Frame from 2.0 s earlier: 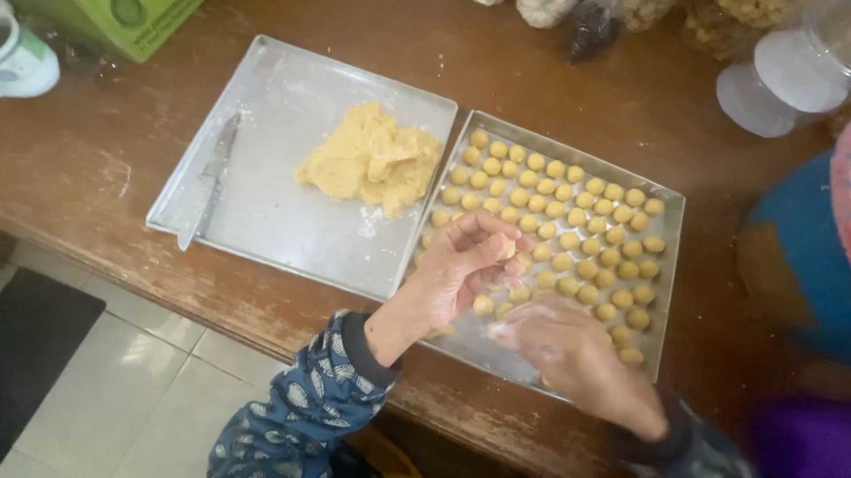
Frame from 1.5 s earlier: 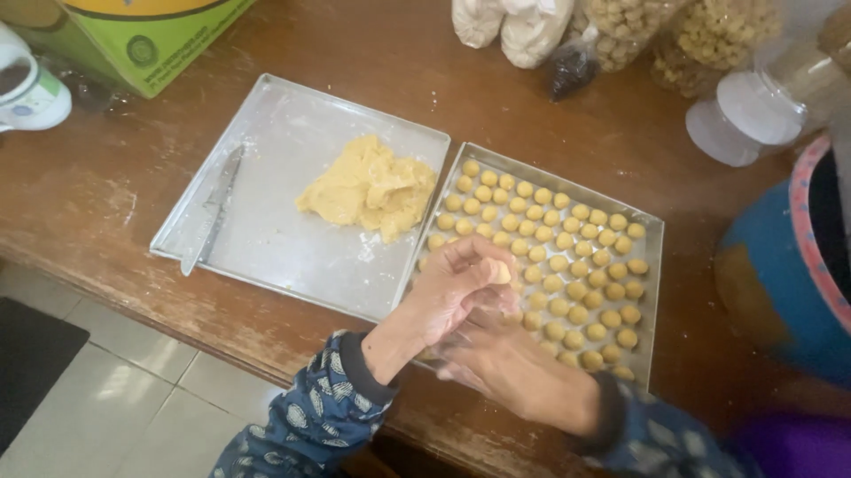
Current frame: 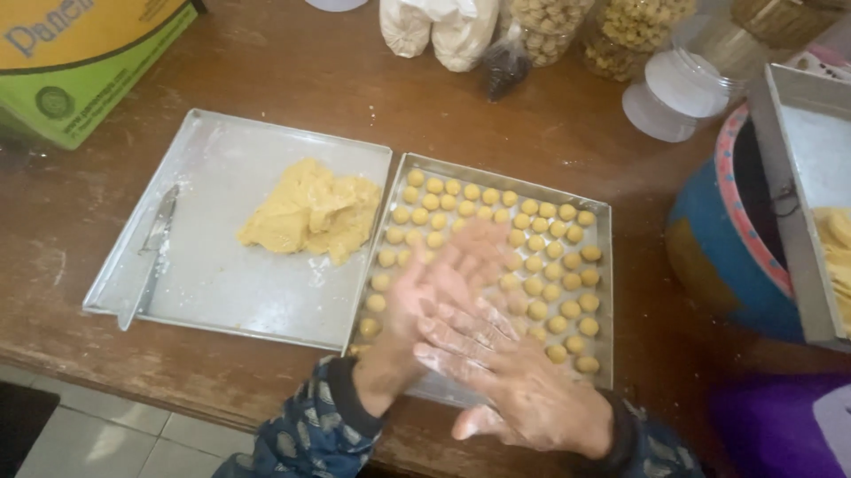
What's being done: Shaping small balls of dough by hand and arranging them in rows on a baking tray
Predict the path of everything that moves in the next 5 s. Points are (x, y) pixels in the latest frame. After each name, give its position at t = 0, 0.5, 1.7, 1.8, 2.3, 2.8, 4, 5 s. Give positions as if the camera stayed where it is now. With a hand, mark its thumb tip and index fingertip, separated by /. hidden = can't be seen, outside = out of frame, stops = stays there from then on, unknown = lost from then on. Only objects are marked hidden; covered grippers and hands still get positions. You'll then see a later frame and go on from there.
small yellow dough ball: hidden (449, 324) (496, 320) (470, 316) (461, 324) (481, 325) (512, 334) (417, 278)
left hand: (408, 235)/(490, 223) (409, 232)/(479, 221) (480, 282)/(537, 289) (458, 261)/(520, 271) (437, 251)/(502, 254) (450, 265)/(504, 291) (501, 341)/(507, 344) (410, 269)/(430, 239)
right hand: (452, 433)/(417, 347) (487, 421)/(450, 343) (480, 345)/(490, 301) (467, 367)/(465, 308) (477, 373)/(459, 304) (478, 339)/(476, 301) (508, 344)/(504, 332) (462, 371)/(437, 356)

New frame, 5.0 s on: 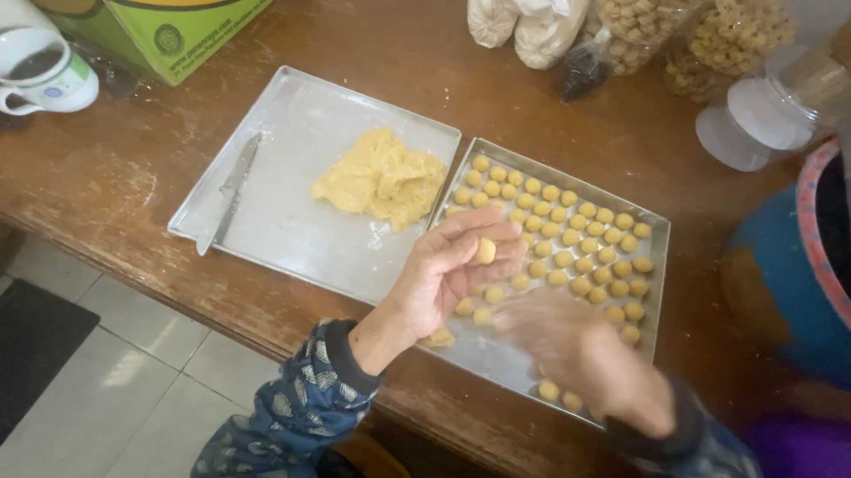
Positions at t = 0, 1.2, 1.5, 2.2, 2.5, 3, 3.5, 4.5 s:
small yellow dough ball: (484, 251) (518, 288) (527, 297) (576, 311) (538, 350) hidden hidden hidden
small irregular chunk of dough: (437, 337) (437, 337) (437, 337) (437, 337) (437, 337) (448, 321) (443, 324) (450, 326)
left hand: (480, 241)/(502, 216) (484, 205)/(554, 215) (502, 227)/(577, 249) (530, 295)/(551, 263) (465, 307)/(478, 289) (424, 323)/(434, 306) (426, 328)/(430, 309) (444, 319)/(438, 322)
right hand: (516, 344)/(493, 327) (520, 354)/(513, 277) (537, 327)/(523, 279) (565, 323)/(573, 300) (547, 352)/(534, 342) (536, 359)/(528, 358) (563, 361)/(538, 356) (488, 370)/(484, 304)

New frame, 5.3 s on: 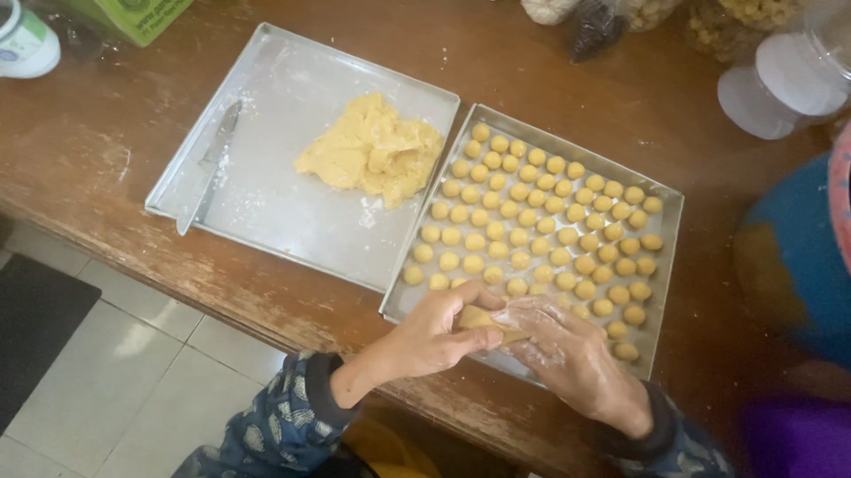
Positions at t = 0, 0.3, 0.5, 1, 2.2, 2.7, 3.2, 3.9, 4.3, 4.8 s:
small irregular chunk of dough: (484, 325) (486, 328) (483, 330) hidden (418, 319) stops
small yellow dough ball: hidden hidden hidden (536, 315) hidden hidden hidden (516, 316) (542, 323) (550, 317)
left hand: (499, 335)/(501, 315) (498, 338)/(500, 328) (489, 340)/(499, 328) (448, 328)/(436, 338) (551, 297)/(581, 287) (482, 214)/(572, 234) (476, 212)/(547, 213) (499, 242)/(582, 263) (537, 315)/(546, 309) (546, 315)/(561, 306)
right hand: (513, 349)/(500, 317) (517, 348)/(507, 322) (519, 352)/(522, 331) (548, 331)/(542, 295) (555, 306)/(565, 302) (501, 360)/(508, 283) (495, 423)/(470, 332) (521, 343)/(519, 291) (539, 352)/(558, 287) (555, 334)/(559, 299)

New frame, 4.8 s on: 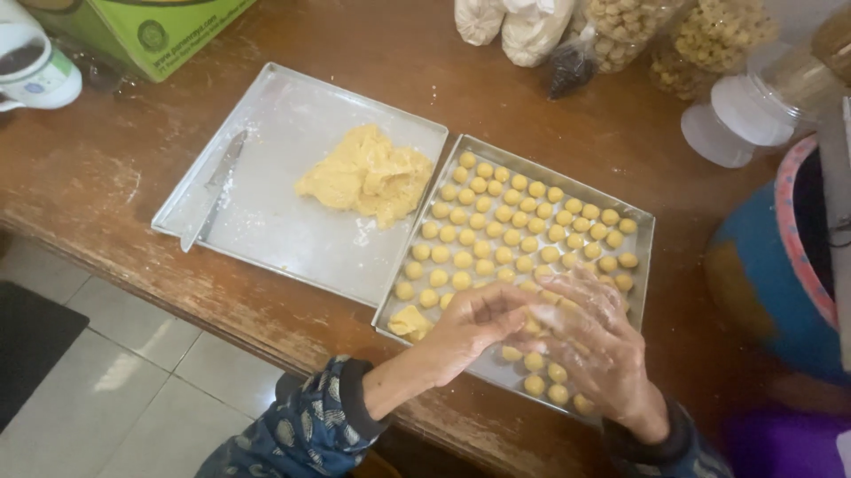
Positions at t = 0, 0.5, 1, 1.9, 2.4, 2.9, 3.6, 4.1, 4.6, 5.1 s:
small yellow dough ball: (533, 323) (535, 329) (554, 332) (456, 251) (450, 261) (454, 275) (456, 308) (470, 308) (491, 302) (523, 295)
left hand: (530, 320)/(543, 312) (528, 339)/(545, 330) (527, 331)/(532, 333) (445, 243)/(467, 235) (447, 252)/(449, 258) (425, 217)/(489, 204) (445, 220)/(515, 218) (443, 223)/(511, 221) (466, 221)/(538, 225) (520, 269)/(564, 273)
right hand: (539, 339)/(541, 305) (540, 346)/(530, 325) (554, 331)/(552, 320) (492, 343)/(477, 331) (443, 348)/(407, 330) (454, 374)/(440, 297) (475, 412)/(442, 341) (504, 396)/(473, 322) (516, 366)/(495, 302) (510, 318)/(529, 278)

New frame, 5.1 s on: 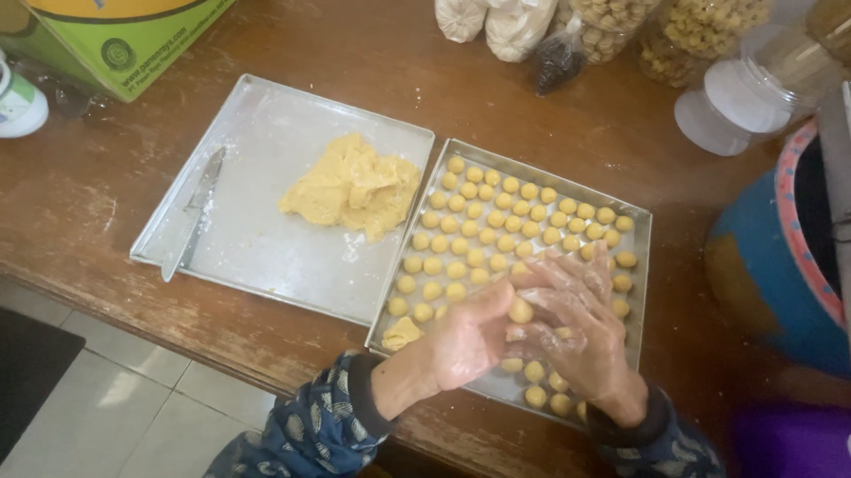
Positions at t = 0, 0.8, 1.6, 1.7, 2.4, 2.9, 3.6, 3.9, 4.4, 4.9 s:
small irregular chunk of dough: (400, 335) (400, 335) (400, 335) (400, 335) (400, 335) (400, 335) (463, 314) (494, 285) (500, 288) (451, 272)
small yellow dough ball: (520, 311) (528, 322) (489, 329) (489, 330) (489, 331) hidden hidden hidden hidden hidden
left hand: (515, 286)/(561, 286) (520, 316)/(544, 323) (457, 289)/(470, 288) (458, 289)/(471, 288) (456, 285)/(470, 286) (451, 280)/(467, 271) (459, 343)/(479, 294) (512, 299)/(516, 271) (509, 291)/(504, 283) (418, 229)/(426, 228)
right hand: (508, 333)/(526, 291) (518, 335)/(527, 299) (508, 354)/(476, 347) (524, 355)/(477, 345) (524, 376)/(484, 355) (424, 350)/(428, 335) (495, 320)/(490, 294) (519, 317)/(516, 271) (528, 299)/(528, 285) (546, 286)/(537, 256)

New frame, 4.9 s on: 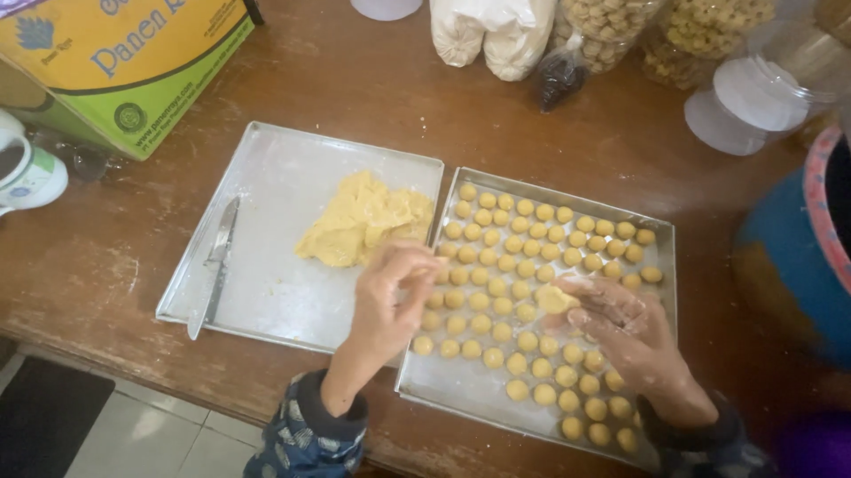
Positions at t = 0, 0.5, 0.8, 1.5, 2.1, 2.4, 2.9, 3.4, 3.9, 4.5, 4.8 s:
small irregular chunk of dough: (474, 311) (428, 299) (401, 291) stops
small yellow dough ball: (555, 299) (545, 316) (501, 348) hidden hidden hidden (532, 344) (542, 337) (550, 344) (562, 345) (591, 325)
left hand: (435, 270)/(443, 268) (440, 276)/(454, 254) (496, 284)/(563, 287) (472, 274)/(559, 279) (471, 266)/(555, 271) (474, 265)/(552, 273) (511, 302)/(563, 306) (540, 343)/(556, 322) (543, 348)/(556, 336) (550, 359)/(550, 359) (524, 328)/(536, 331)
right hand: (571, 316)/(558, 285) (566, 324)/(564, 296) (543, 382)/(512, 351) (493, 396)/(480, 336) (494, 419)/(487, 330) (515, 418)/(496, 338) (536, 355)/(532, 329) (548, 350)/(547, 334) (545, 356)/(545, 331) (553, 373)/(554, 337) (591, 341)/(577, 322)

